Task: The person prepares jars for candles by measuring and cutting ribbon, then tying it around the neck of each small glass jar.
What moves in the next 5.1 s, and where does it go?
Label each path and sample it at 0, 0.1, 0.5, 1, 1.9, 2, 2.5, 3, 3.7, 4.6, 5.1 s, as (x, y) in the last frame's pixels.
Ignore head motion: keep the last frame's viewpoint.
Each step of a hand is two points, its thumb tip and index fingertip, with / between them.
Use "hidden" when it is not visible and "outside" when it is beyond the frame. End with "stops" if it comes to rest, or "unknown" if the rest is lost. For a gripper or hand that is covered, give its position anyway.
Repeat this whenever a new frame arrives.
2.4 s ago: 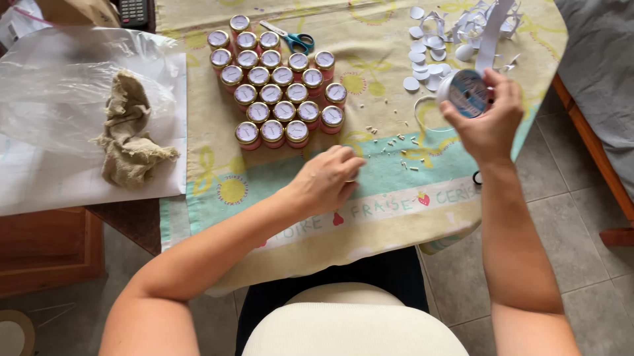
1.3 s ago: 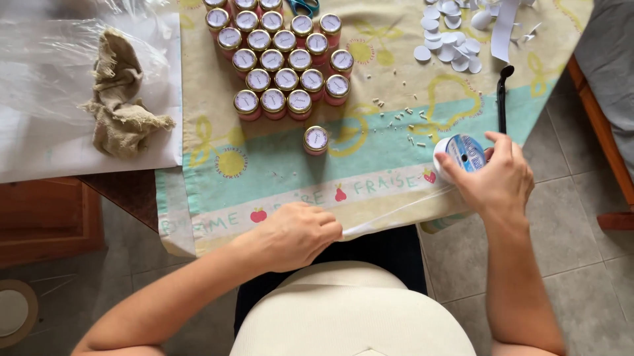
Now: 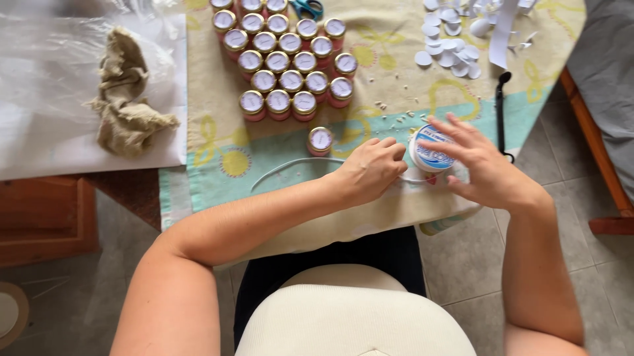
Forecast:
white ribbon spool with blue label: (431, 149) (431, 148) (470, 131) (449, 122) stops
black wick trimmer scissors: (501, 119) (501, 119) (501, 119) (501, 119) (522, 129) (523, 147) (469, 224) (458, 221) (497, 125) (478, 125) (478, 125)
length of thin white ribbon: (312, 160) (311, 160) (321, 159) (297, 155) (298, 157) (295, 158) (345, 184) (341, 187) (349, 185) (336, 150) (318, 119)
left hand: (395, 172)/(391, 176) (391, 175)/(391, 181) (393, 168)/(390, 157) (339, 187)/(346, 178) (408, 158)/(406, 158) (413, 165)/(415, 159) (419, 177)/(444, 161) (416, 185)/(444, 169) (415, 171)/(430, 143) (336, 156)/(344, 147) (293, 133)/(292, 130)
right hand: (450, 179)/(419, 147) (448, 176)/(414, 155) (469, 159)/(443, 129) (486, 107)/(498, 99) (513, 162)/(522, 158) (521, 181)/(525, 180) (504, 262)/(471, 243) (479, 253)/(464, 247) (488, 158)/(497, 153) (350, 145)/(345, 150) (347, 119)/(346, 119)

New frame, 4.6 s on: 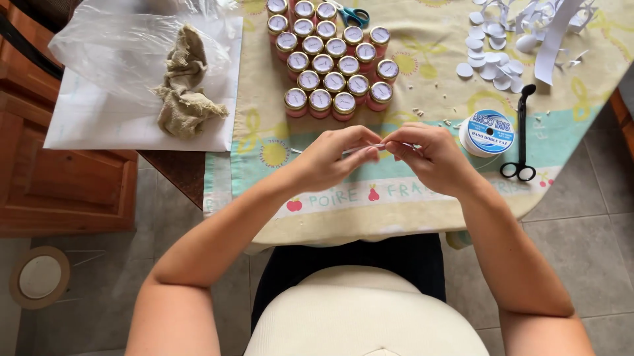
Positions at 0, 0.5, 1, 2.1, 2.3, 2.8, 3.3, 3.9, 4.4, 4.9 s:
small pink jar with gold lid: (357, 142) (357, 142) (357, 142) (357, 142) (357, 142) (357, 142) (357, 142) (357, 142) (356, 163) (361, 177)
length of thin white ribbon: (374, 146) (357, 119) (359, 160) (359, 168) (361, 170) (359, 166) (361, 173) (357, 163) (359, 160) (364, 172)
left hand: (374, 152)/(382, 144) (331, 130)/(331, 128) (353, 169)/(356, 170) (354, 191)/(362, 184) (352, 190)/(345, 180) (356, 182)/(358, 181) (361, 173)/(369, 165) (335, 165)/(338, 166) (339, 157)/(344, 160) (368, 164)/(366, 169)
right hand: (388, 143)/(383, 147) (386, 120)/(385, 120) (365, 165)/(366, 166) (366, 172)/(366, 171) (370, 177)/(367, 174) (366, 173)/(366, 177) (363, 173)/(366, 175) (378, 156)/(378, 157) (381, 162)/(381, 165) (365, 171)/(365, 176)

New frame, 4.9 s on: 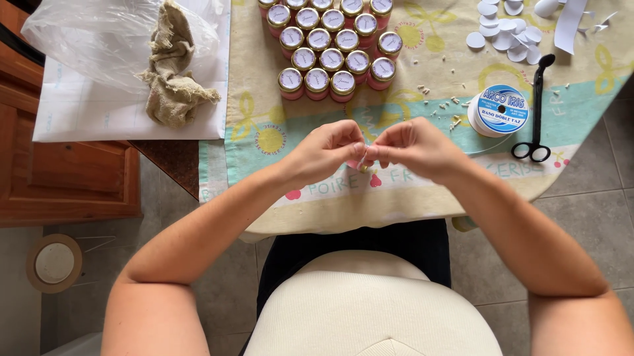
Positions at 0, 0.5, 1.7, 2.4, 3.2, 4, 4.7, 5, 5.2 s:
small pink jar with gold lid: (361, 161) (355, 159) (350, 156) (336, 146) (340, 152) stops
length of thin white ribbon: (364, 155) (361, 147) (355, 153) (345, 149) (346, 146) (352, 140) (342, 137) (335, 141) (337, 137)
left hand: (367, 147)/(365, 152) (354, 147)/(373, 137) (331, 146)/(332, 155) (337, 152)/(334, 141) (331, 144)/(325, 144) (344, 141)/(347, 144) (341, 139)/(345, 135) (323, 133)/(323, 116) (336, 125)/(331, 108)
right hand: (364, 155)/(364, 160) (367, 150)/(370, 153) (379, 159)/(382, 162) (358, 153)/(348, 137) (363, 153)/(363, 148) (358, 142)/(355, 141) (342, 143)/(341, 137) (344, 142)/(344, 140) (346, 143)/(343, 142)

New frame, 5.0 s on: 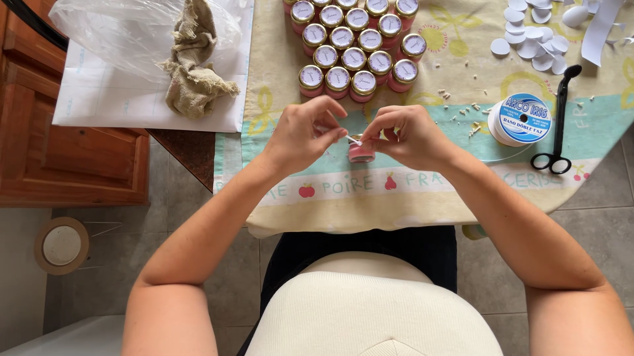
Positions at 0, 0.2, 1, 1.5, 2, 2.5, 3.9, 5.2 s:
left hand: (342, 133)/(344, 115) (357, 126)/(354, 108) (354, 141)/(356, 138) (360, 140)/(367, 133) (358, 143)/(363, 138) (371, 144)/(371, 137) (357, 132)/(360, 121) (360, 141)/(351, 130)
right hand: (363, 143)/(363, 141) (365, 144)/(363, 143) (364, 143)/(361, 140) (370, 141)/(365, 141) (371, 143)/(366, 143) (370, 140)/(367, 139) (379, 152)/(378, 155) (371, 142)/(373, 143)

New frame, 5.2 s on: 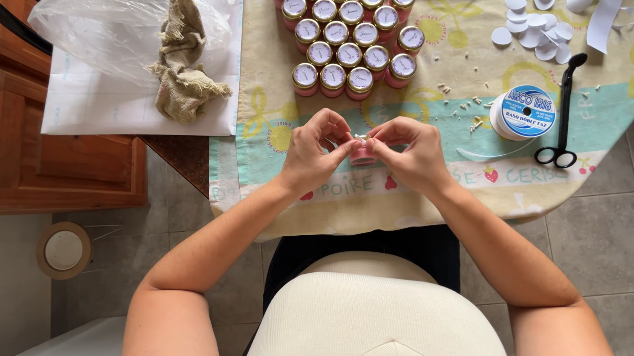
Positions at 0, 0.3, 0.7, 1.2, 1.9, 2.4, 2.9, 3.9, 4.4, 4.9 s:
small pink jar with gold lid: (363, 150) (362, 153) (362, 156) (358, 158) (356, 156) (357, 158) (355, 156) (353, 158) (348, 159) (362, 150)
length of thin white ribbon: (359, 140) (358, 142) (358, 147) (359, 148) (364, 145) (365, 147) (359, 150) (355, 153) (350, 151) (368, 153)
left hand: (357, 143)/(347, 132) (355, 147)/(346, 144) (355, 151)/(348, 149) (371, 171)/(363, 137) (366, 169)/(364, 153) (364, 168)/(363, 152) (362, 173)/(343, 134) (351, 149)/(347, 141) (338, 152)/(329, 140) (364, 171)/(347, 132)
right hand: (369, 142)/(371, 144) (362, 144)/(369, 138) (363, 148)/(366, 137) (357, 153)/(361, 134) (374, 160)/(374, 165) (375, 163)/(377, 171) (368, 147)/(365, 135) (359, 146)/(361, 146) (362, 149)/(361, 144) (369, 159)/(366, 139)

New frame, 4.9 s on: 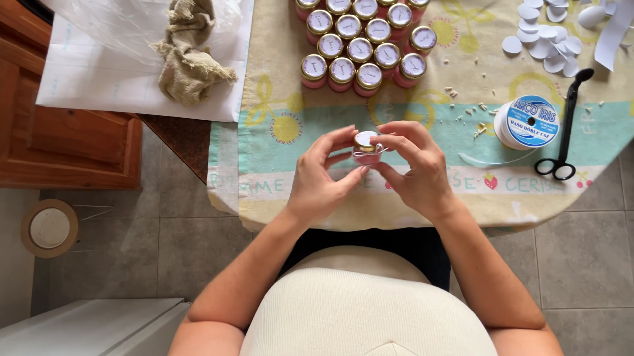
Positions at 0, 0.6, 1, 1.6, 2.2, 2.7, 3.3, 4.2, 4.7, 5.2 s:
small pink jar with gold lid: (367, 147) (377, 156) (377, 156) (377, 157) (377, 144) (377, 144) (375, 139) (376, 142) (380, 146) (382, 144)
length of thin white ribbon: (372, 151) (382, 172) (383, 173) (385, 171) (387, 147) (388, 145) (387, 140) (387, 143) stops
left hand: (367, 169)/(354, 128) (367, 174)/(361, 165) (366, 173)/(363, 170) (379, 175)/(383, 119) (383, 159)/(378, 111) (385, 156)/(378, 113) (383, 146)/(371, 113) (383, 149)/(373, 112) (383, 172)/(382, 114) (379, 167)/(368, 145)
right hand: (373, 158)/(372, 137) (391, 168)/(393, 165) (388, 172)/(392, 172) (386, 170)/(392, 171) (387, 157)/(391, 162) (394, 154)/(398, 158) (376, 155)/(371, 162) (367, 164)/(368, 168) (389, 158)/(387, 131) (390, 155)/(394, 128)

